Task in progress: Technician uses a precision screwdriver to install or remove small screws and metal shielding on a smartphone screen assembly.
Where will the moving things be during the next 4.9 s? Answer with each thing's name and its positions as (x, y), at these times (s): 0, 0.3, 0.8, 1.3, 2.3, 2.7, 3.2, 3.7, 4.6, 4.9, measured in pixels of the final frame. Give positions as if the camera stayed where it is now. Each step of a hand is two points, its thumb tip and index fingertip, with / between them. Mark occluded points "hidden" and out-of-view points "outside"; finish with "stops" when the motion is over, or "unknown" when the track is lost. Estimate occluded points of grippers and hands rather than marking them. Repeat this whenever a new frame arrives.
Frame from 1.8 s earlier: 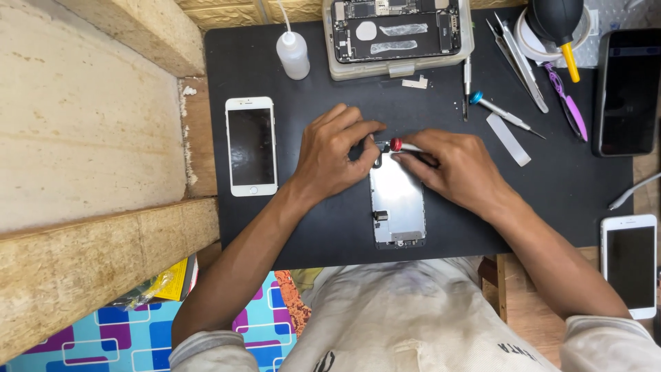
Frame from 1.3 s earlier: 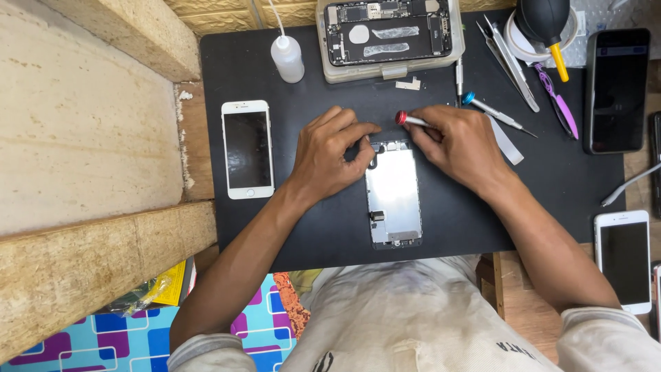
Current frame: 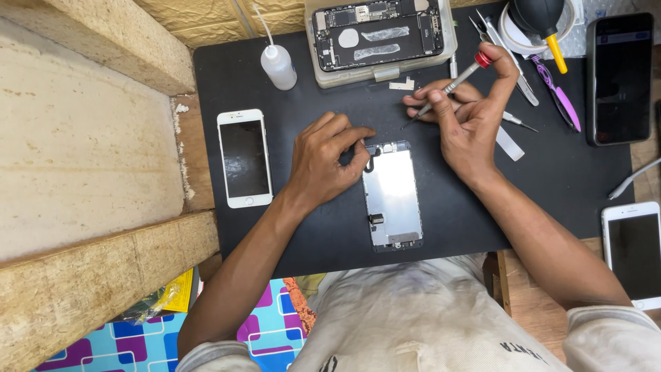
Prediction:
red-capped precision screwdriver: (450, 88) (437, 94) (431, 98) (432, 100) (423, 127) (417, 137) (416, 136) (400, 140) (393, 155) (397, 153)
left hand: (359, 136)/(374, 133) (382, 145)/(384, 127) (383, 143)/(383, 138) (382, 144)/(382, 140) (352, 137)/(372, 132) (355, 141)/(371, 135) (354, 142)/(370, 135) (355, 142)/(369, 135) (355, 143)/(369, 137) (356, 147)/(370, 135)
right hand: (431, 89)/(477, 52) (425, 92)/(466, 53) (418, 97)/(456, 63) (416, 101)/(457, 66) (404, 133)/(444, 104) (400, 141)/(439, 110) (398, 140)/(436, 110) (391, 146)/(418, 113) (379, 152)/(396, 138) (379, 150)/(399, 130)

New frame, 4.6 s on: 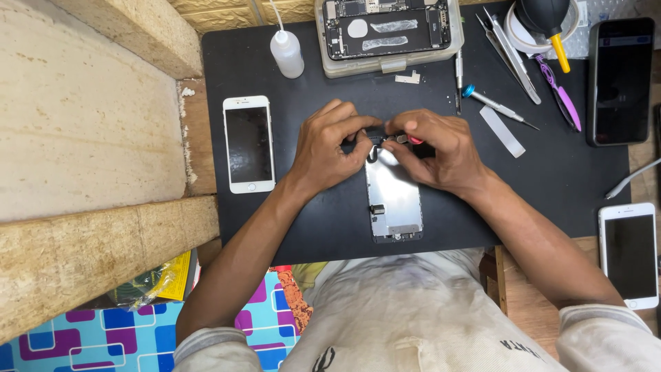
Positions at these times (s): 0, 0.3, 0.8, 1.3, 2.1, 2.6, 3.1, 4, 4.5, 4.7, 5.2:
phone screen assembly with silver backplate: (393, 190) (395, 194) (400, 194) (402, 192) (385, 183) (389, 178) (389, 173) (380, 173) stops
red-capped precision screwdriver: (403, 138) (406, 136) (407, 137) (413, 130) (507, 67) (504, 90) stops
left hand: (362, 132)/(376, 125) (363, 135)/(378, 123) (385, 257)/(378, 132) (385, 252)/(379, 136) (416, 216)/(328, 157) (415, 209)/(387, 138) (418, 198)/(381, 136) (438, 218)/(414, 168) (436, 217)/(416, 169) (439, 218)/(422, 169) (442, 227)/(429, 175)
right hand: (386, 140)/(406, 123) (387, 138)/(409, 116) (384, 144)/(404, 118) (391, 139)/(417, 108) (507, 91)/(513, 76) (467, 114)/(466, 84) (463, 114)/(465, 87) (422, 163)/(426, 162) (421, 170)/(425, 170) (421, 169)/(425, 165) (436, 165)/(432, 160)

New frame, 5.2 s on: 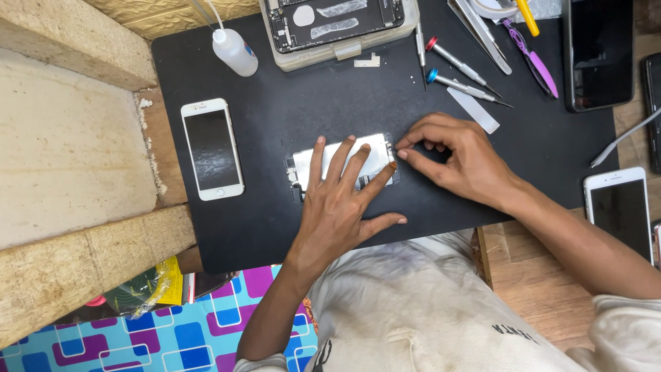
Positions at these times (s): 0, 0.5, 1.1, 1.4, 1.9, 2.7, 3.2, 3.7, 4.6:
blue-capped precision screwdriver: (467, 89) (467, 89) (467, 89) (467, 89) (467, 89) (467, 89) (467, 89) (467, 89) (493, 18)
left hand: (410, 217)/(393, 164) (407, 218)/(396, 158) (407, 212)/(382, 157) (408, 208)/(387, 160) (407, 209)/(385, 160) (410, 206)/(390, 157) (411, 203)/(392, 150) (413, 203)/(391, 153) (419, 205)/(392, 152)
right hand: (401, 153)/(397, 148) (401, 173)/(385, 148) (397, 167)/(388, 144) (395, 165)/(388, 147) (395, 164)/(393, 146) (389, 148)/(390, 145) (407, 160)/(402, 147) (401, 160)/(390, 145) (463, 37)/(495, 11)

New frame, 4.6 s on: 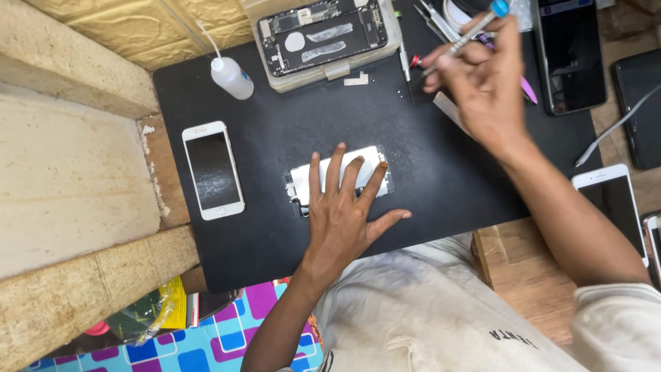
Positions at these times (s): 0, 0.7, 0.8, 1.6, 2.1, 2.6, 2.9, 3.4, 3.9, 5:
blue-capped precision screwdriver: (465, 39) (446, 51) (445, 51) (418, 132) (408, 137) (397, 143) (393, 147) (388, 153) (455, 71) (441, 84)
right hand: (441, 56)/(466, 32) (425, 62)/(476, 14) (425, 61)/(476, 15) (404, 144)/(440, 112) (398, 149)/(428, 120) (392, 152)/(414, 123) (381, 154)/(398, 130) (383, 156)/(393, 140) (439, 70)/(495, 38) (426, 91)/(473, 51)

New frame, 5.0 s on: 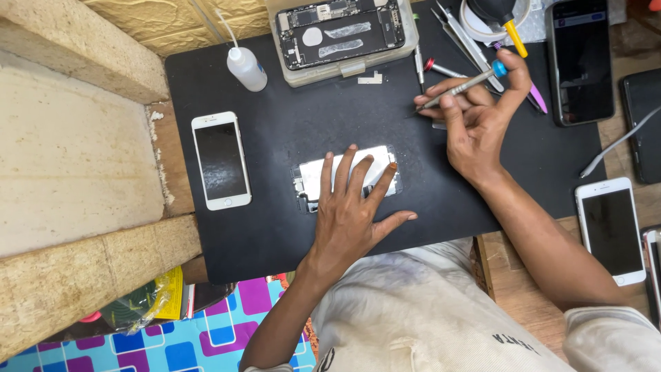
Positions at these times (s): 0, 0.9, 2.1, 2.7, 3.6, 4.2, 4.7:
blue-capped precision screwdriver: (461, 89) (453, 87) (436, 151) (423, 156) (412, 161) (473, 74) (470, 74)
left hand: (418, 214)/(394, 164) (417, 214)/(395, 165) (412, 207)/(379, 169) (412, 209)/(377, 169) (412, 212)/(377, 170) (344, 205)/(317, 186) (338, 204)/(316, 186)
right hand: (443, 94)/(495, 57) (441, 96)/(486, 54) (425, 160)/(463, 130) (414, 164)/(445, 141) (398, 162)/(416, 148) (456, 74)/(509, 43) (452, 74)/(504, 41)

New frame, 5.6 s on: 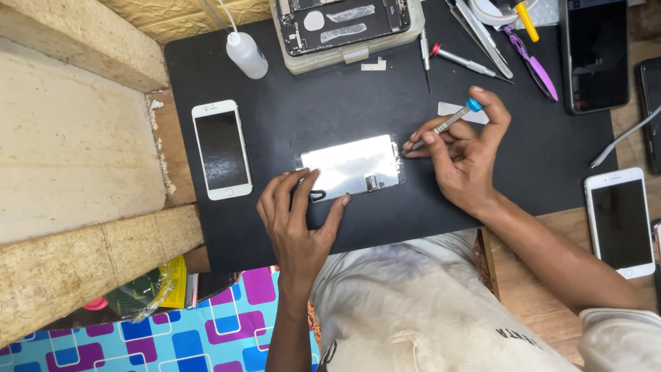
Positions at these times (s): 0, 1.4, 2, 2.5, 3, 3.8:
blue-capped precision screwdriver: (444, 126) (412, 156) (433, 138) (484, 68) (480, 65) (477, 68)
left hand: (345, 194)/(318, 173) (346, 202)/(310, 176) (345, 203)/(307, 177) (346, 196)/(294, 171) stops
right hand: (427, 134)/(467, 97) (399, 156)/(414, 139) (416, 145)/(451, 112) (466, 69)/(527, 33) (461, 67)/(520, 31) (459, 68)/(519, 29)

